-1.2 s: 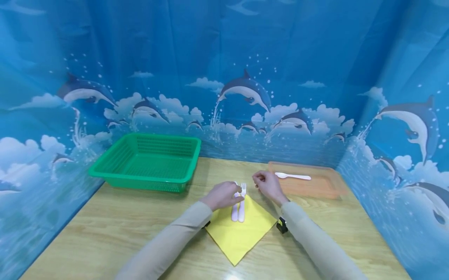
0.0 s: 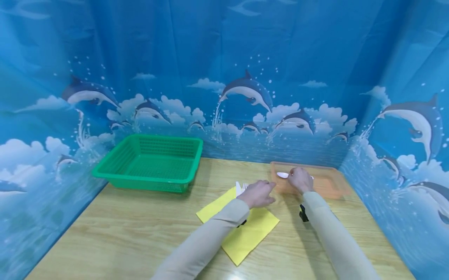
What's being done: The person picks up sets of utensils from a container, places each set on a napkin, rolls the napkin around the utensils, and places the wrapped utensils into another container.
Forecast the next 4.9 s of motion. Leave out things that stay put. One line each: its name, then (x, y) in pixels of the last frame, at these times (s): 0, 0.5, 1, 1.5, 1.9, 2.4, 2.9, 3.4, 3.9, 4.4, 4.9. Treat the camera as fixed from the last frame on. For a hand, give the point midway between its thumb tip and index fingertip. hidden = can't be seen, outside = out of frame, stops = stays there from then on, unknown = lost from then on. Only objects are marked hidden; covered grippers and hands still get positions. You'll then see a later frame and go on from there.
white plastic spoon: (294, 176) (294, 176) (294, 176) (294, 177) (290, 180) (289, 179) (287, 172) (286, 165) (284, 162) (279, 163) (269, 170)
left hand: (275, 193) (278, 196) (278, 195) (279, 196) (280, 196) (280, 195) (280, 196) (279, 198) (273, 196) (263, 198) (246, 203)
right hand: (290, 176) (286, 177) (285, 176) (285, 179) (285, 182) (284, 179) (285, 173) (284, 164) (281, 158) (277, 154) (269, 158)

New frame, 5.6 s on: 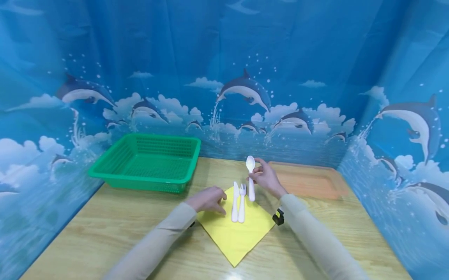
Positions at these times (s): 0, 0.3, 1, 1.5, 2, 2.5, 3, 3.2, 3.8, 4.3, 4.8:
white plastic spoon: (251, 178) (244, 181) (230, 189) (225, 197) (226, 200) (228, 200) (228, 201) (228, 201) (227, 203) (227, 204) (225, 199)
left hand: (223, 212) (217, 217) (212, 220) (213, 222) stops
right hand: (251, 167) (244, 171) (233, 179) (229, 184) (225, 194) (224, 195) (226, 198) (226, 198) (225, 200) (226, 201) (238, 199)

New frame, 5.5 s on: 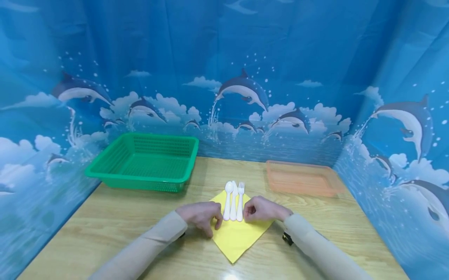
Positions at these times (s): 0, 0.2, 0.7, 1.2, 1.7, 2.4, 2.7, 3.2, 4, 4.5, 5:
yellow napkin: (234, 222) (233, 222) (234, 217) (234, 215) (234, 208) stops
left hand: (211, 234) (211, 232) (216, 219) (221, 218) (221, 203) (223, 200) (223, 200) (230, 196) (237, 208) (240, 207) (241, 207)
right hand: (246, 220) (246, 222) (243, 227) (246, 215) (244, 205) (241, 199) (243, 199) (242, 199) (243, 214) (242, 213) (245, 216)

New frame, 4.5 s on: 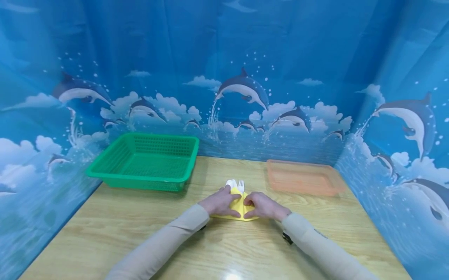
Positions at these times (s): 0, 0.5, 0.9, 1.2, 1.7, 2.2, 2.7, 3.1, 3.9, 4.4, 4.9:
right hand: (243, 213) (246, 216) (246, 217) (246, 216) (242, 212) (243, 209) (251, 208) (254, 214) (237, 209) stops

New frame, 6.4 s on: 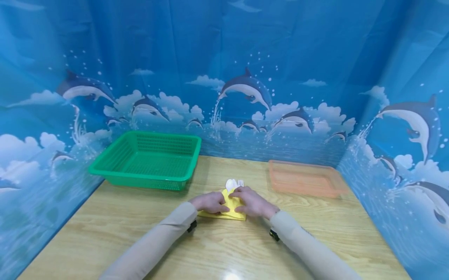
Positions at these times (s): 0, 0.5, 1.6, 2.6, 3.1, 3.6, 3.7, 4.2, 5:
left hand: (224, 212) (223, 213) (219, 214) (220, 214) (219, 215) (216, 210) (215, 209) (216, 207) (223, 203)

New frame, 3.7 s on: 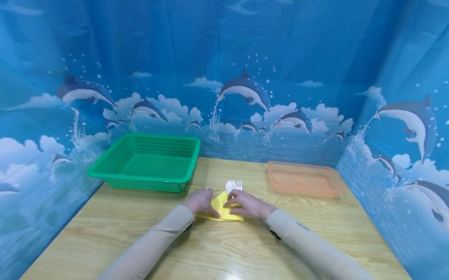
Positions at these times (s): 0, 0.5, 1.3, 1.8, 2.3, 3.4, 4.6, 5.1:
left hand: (215, 210) (216, 209) (222, 204) (222, 211) (220, 209) (221, 206) (225, 206) (229, 200)

